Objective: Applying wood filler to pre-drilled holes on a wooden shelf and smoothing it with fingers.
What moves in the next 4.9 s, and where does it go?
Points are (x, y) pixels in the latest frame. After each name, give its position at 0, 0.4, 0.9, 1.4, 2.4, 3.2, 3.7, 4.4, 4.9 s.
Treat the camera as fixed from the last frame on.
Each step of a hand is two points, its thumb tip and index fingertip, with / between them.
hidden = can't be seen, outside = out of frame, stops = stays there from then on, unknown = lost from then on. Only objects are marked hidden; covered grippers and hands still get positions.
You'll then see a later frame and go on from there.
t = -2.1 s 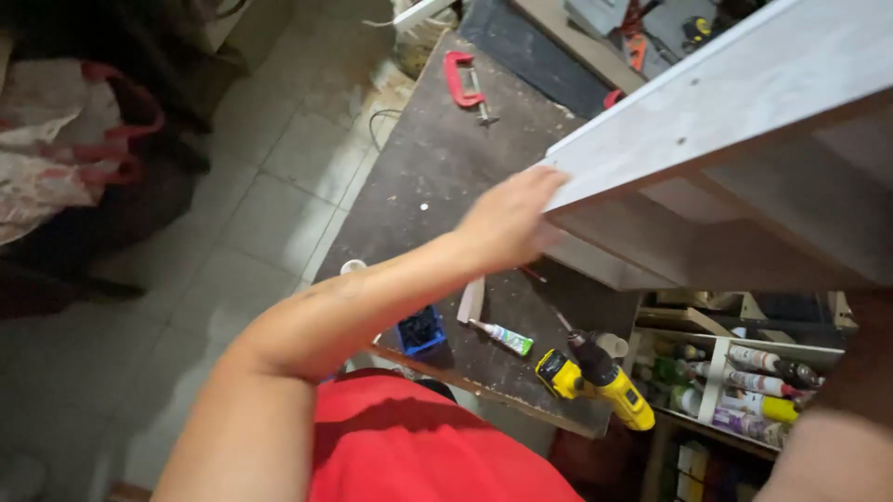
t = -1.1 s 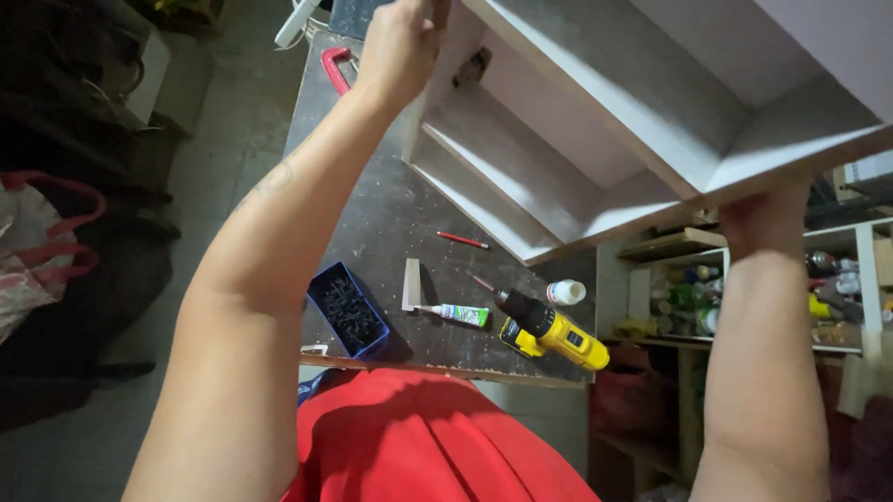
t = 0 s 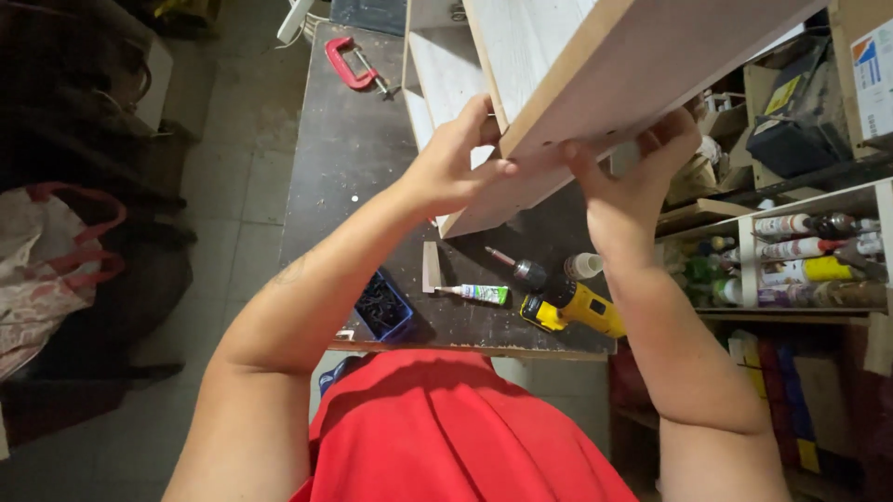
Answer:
white wooden shelf unit: (572, 91) (536, 89) (541, 58) (490, 138) stops
yellow cordless drill: (569, 303) (569, 303) (569, 303) (569, 303) (569, 303) (581, 263) (603, 160) stops
left hand: (519, 162)/(513, 113) (442, 134)/(453, 99) (427, 150)/(412, 91) unknown
right hand: (570, 141)/(667, 98) (518, 179)/(582, 134) (509, 191)/(575, 146) (562, 232)/(598, 214) (627, 315)/(648, 295) (574, 269)/(590, 237) (592, 149)/(609, 134) (631, 127)/(635, 129) (489, 308)/(492, 283)

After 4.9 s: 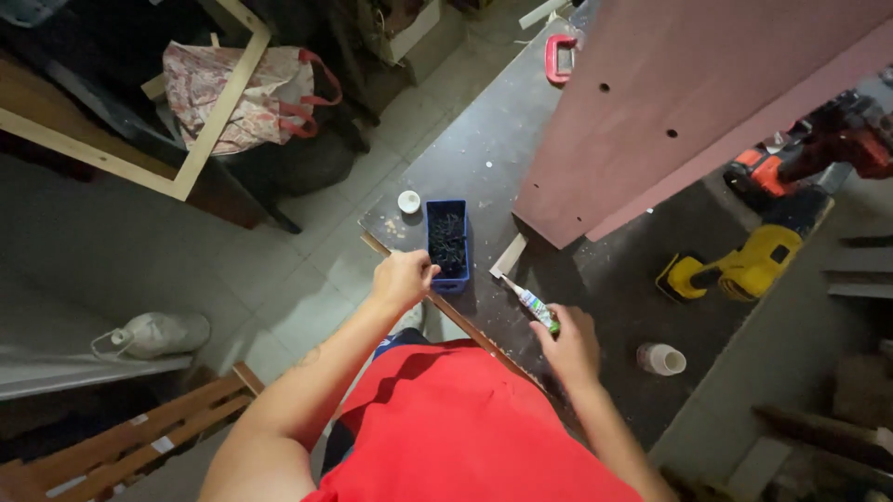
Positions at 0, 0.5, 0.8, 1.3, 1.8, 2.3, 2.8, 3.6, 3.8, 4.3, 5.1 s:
white and green filler tube: (539, 310) (499, 318) (484, 308) (487, 314) (502, 325) (552, 340) (566, 346) (394, 254) (361, 242) (348, 231) (357, 235)
left hand: (436, 268)/(425, 271) (482, 298)/(490, 289) (463, 304)/(465, 291) (455, 314)/(455, 287) (480, 304)/(478, 299) (505, 303)/(507, 299) (541, 305)/(539, 297) (369, 253)/(377, 249) (331, 240)/(343, 238) (314, 229)/(327, 227) (323, 229)/(338, 229)
right hand: (531, 325)/(549, 307) (485, 324)/(491, 314) (476, 303)/(469, 308) (471, 317)/(481, 305) (484, 328)/(495, 305) (532, 341)/(550, 325) (559, 344)/(572, 334) (414, 249)/(415, 236) (413, 215)/(410, 210) (416, 209)/(417, 206) (419, 200)/(416, 197)

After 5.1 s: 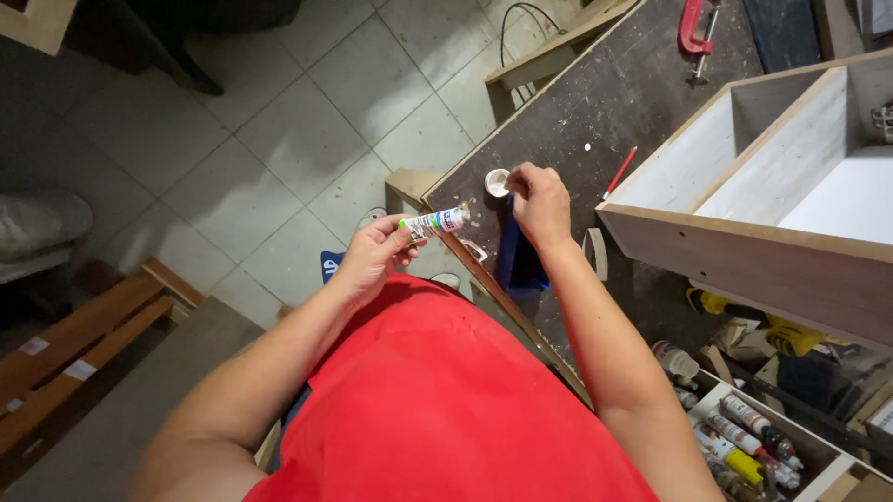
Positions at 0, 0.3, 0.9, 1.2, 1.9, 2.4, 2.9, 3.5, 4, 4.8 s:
white and green filler tube: (434, 223) (429, 226) (466, 250) (536, 277) (622, 342) (646, 353) (642, 374) (646, 375) (649, 375) (672, 392)
small white screw-hole cover: hidden (505, 181) (525, 252) (582, 325) (657, 384) (642, 372) (667, 375) (651, 374) (646, 367) (647, 361)
left hand: (409, 227)/(416, 218) (405, 230)/(413, 221) (446, 244)/(457, 233) (519, 280)/(532, 279) (609, 343)/(617, 339) (632, 362)/(628, 338) (620, 364)/(636, 331) (623, 367)/(635, 345) (628, 367)/(639, 348) (650, 385)/(667, 373)
right hand: (510, 186)/(511, 184) (510, 184)/(513, 180) (527, 248)/(529, 247) (584, 321)/(581, 332) (652, 388)/(658, 385) (639, 371)/(646, 371) (664, 379)/(662, 368) (645, 379)/(653, 367) (638, 374)/(649, 363) (641, 366)/(649, 355)

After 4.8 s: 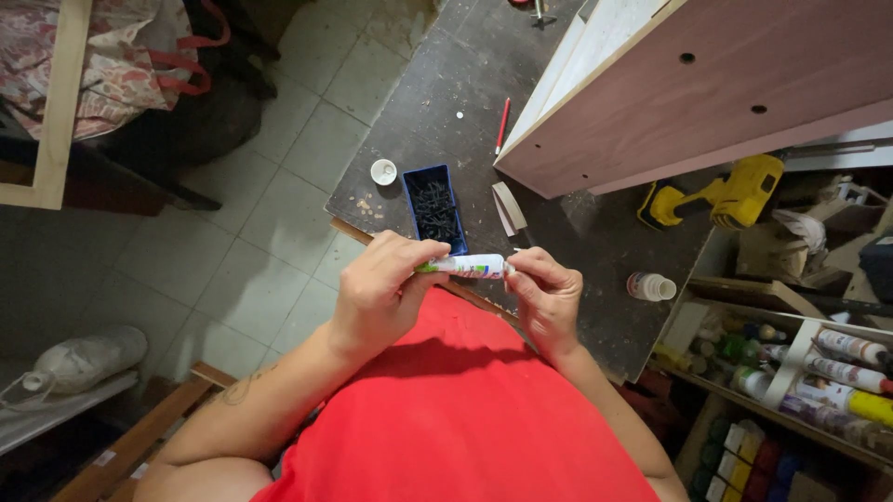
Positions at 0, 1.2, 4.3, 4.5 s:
white and green filler tube: (466, 266) (411, 221) hidden (406, 187)
small white screw-hole cover: (509, 268) outside hidden hidden
left hand: (444, 267)/(447, 248) (390, 220)/(389, 197) unknown
right hand: (506, 275)/(509, 261) outside outside outside

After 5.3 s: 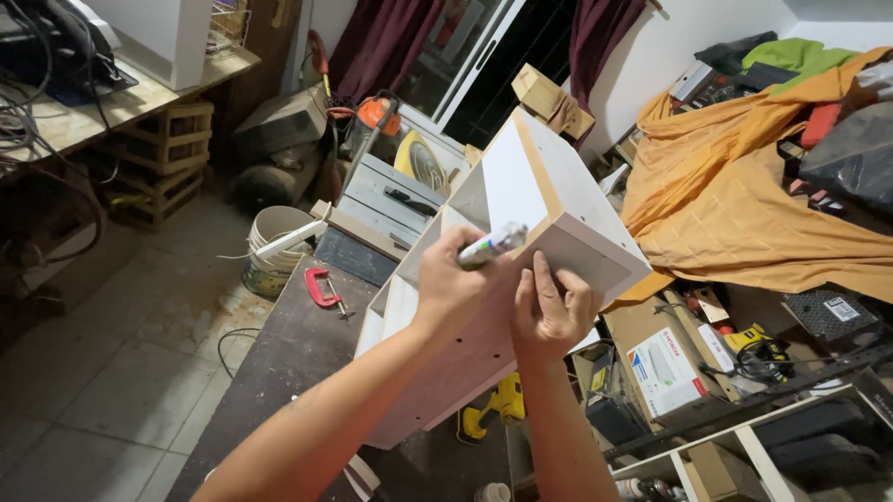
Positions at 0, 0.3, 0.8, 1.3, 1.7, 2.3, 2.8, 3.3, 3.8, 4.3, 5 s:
left hand: (503, 260)/(492, 248) (516, 248)/(506, 237) (520, 245)/(506, 236) (521, 248)/(504, 239) (522, 249)/(508, 240) (524, 250)/(512, 239) (524, 248)/(514, 238) (525, 248)/(516, 239) (522, 250)/(514, 243) (515, 253)/(508, 242) (522, 254)/(517, 236)
right hand: (530, 270)/(537, 258) (530, 266)/(532, 257) (522, 267)/(527, 257) (520, 272)/(528, 263) (521, 272)/(532, 260) (537, 252)/(582, 226) (542, 253)/(565, 241) (530, 250)/(531, 256) (530, 251)/(528, 255) (529, 258)/(562, 254) (528, 257)/(563, 253)

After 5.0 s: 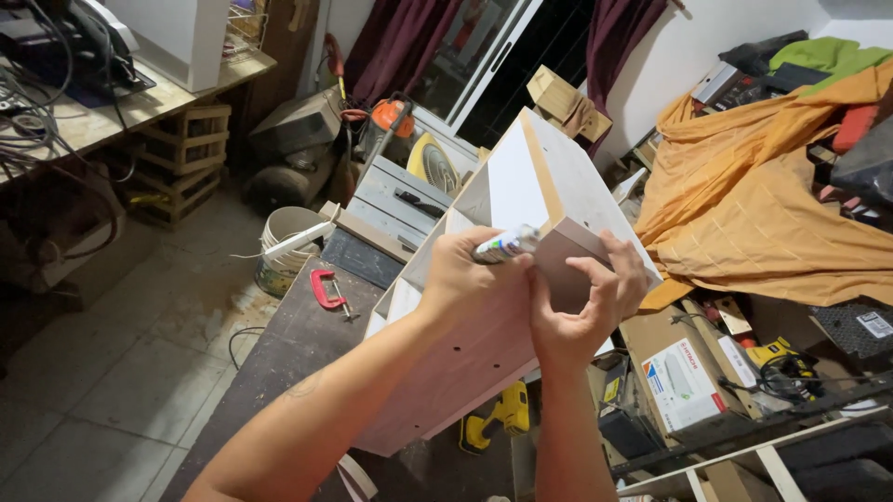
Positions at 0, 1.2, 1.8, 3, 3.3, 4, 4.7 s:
white and green filler tube: (505, 245) outside outside outside outside outside outside
small white screw-hole cover: hidden hidden hidden hidden (226, 488) outside outside
left hand: (527, 259)/(522, 240) outside outside outside outside outside outside
right hand: (533, 263)/(570, 260) (229, 497)/(232, 492) (225, 492)/(221, 496) (236, 487)/(231, 483) (233, 485)/(225, 486) outside outside

